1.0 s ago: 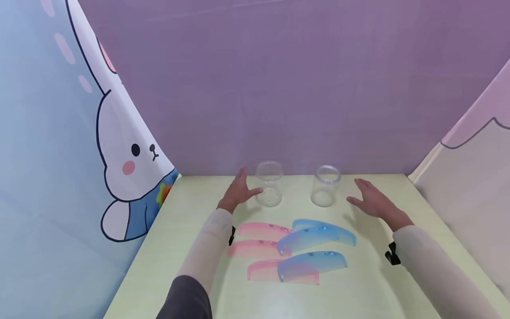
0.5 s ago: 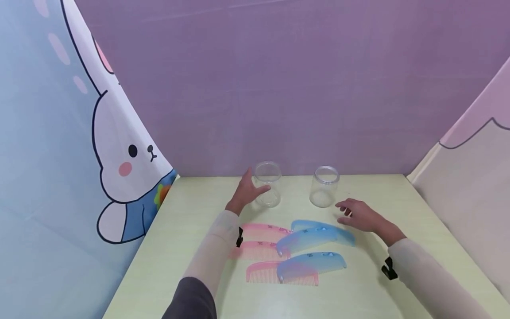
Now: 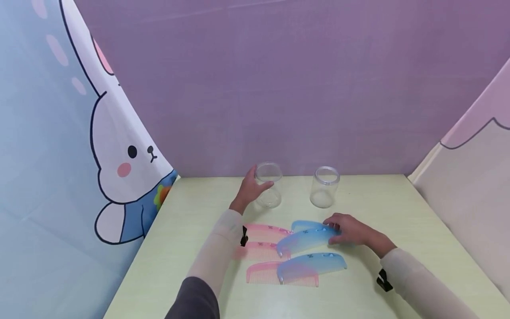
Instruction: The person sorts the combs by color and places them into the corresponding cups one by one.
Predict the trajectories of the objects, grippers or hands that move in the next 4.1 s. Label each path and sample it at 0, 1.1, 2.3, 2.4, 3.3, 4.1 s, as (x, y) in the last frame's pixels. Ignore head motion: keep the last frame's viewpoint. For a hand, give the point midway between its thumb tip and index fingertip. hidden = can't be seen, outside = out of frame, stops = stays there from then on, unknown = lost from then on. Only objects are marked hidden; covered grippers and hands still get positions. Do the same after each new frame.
blue comb: (308, 239) (309, 235) (310, 207) (310, 203) (308, 177) (298, 169)
right hand: (325, 234) (325, 230) (330, 207) (330, 204) (326, 183) (315, 170)

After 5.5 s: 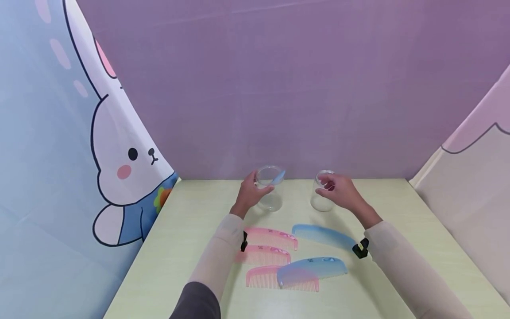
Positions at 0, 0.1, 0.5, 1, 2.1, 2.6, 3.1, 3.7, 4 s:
blue comb: (324, 236) (324, 236) (324, 236) (324, 236) (323, 235) (323, 234) (322, 229) (320, 218) (318, 211)
right hand: (316, 186) (317, 189) (325, 203) (331, 222) (338, 243) (338, 242) (338, 236) (336, 224) (334, 217)

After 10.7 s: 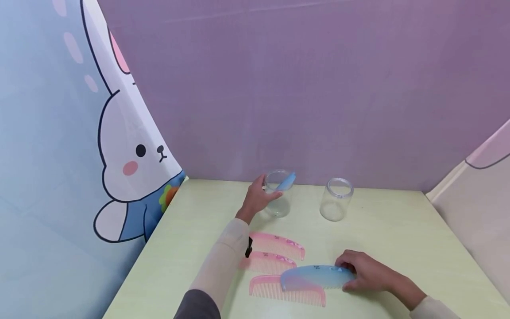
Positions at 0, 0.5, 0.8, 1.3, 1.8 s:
blue comb: (317, 277) (317, 264) (316, 259) (314, 252) (316, 237)
right hand: (337, 279) (338, 267) (337, 261) (334, 257) (336, 244)

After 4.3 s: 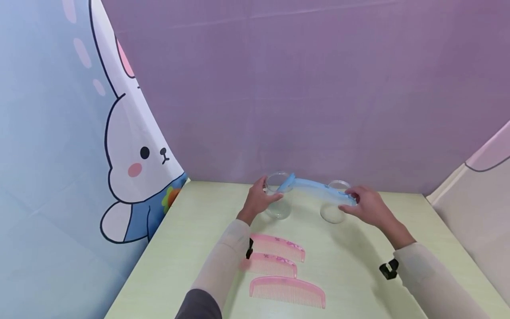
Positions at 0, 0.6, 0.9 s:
blue comb: (323, 191) (314, 184) (309, 183)
right hand: (342, 202) (332, 188) (329, 181)

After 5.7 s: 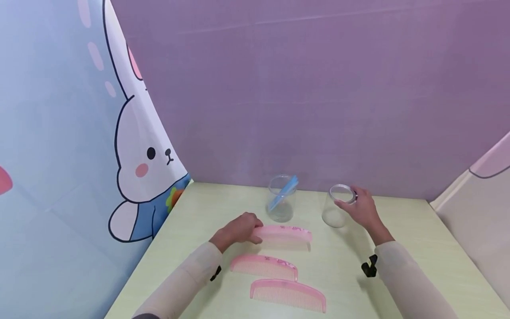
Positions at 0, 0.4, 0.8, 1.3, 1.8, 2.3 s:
pink comb: (280, 235) (284, 229) (287, 225) (295, 215) (305, 200) (311, 194)
left hand: (261, 237) (261, 234) (264, 229) (273, 221) (284, 208) (291, 202)

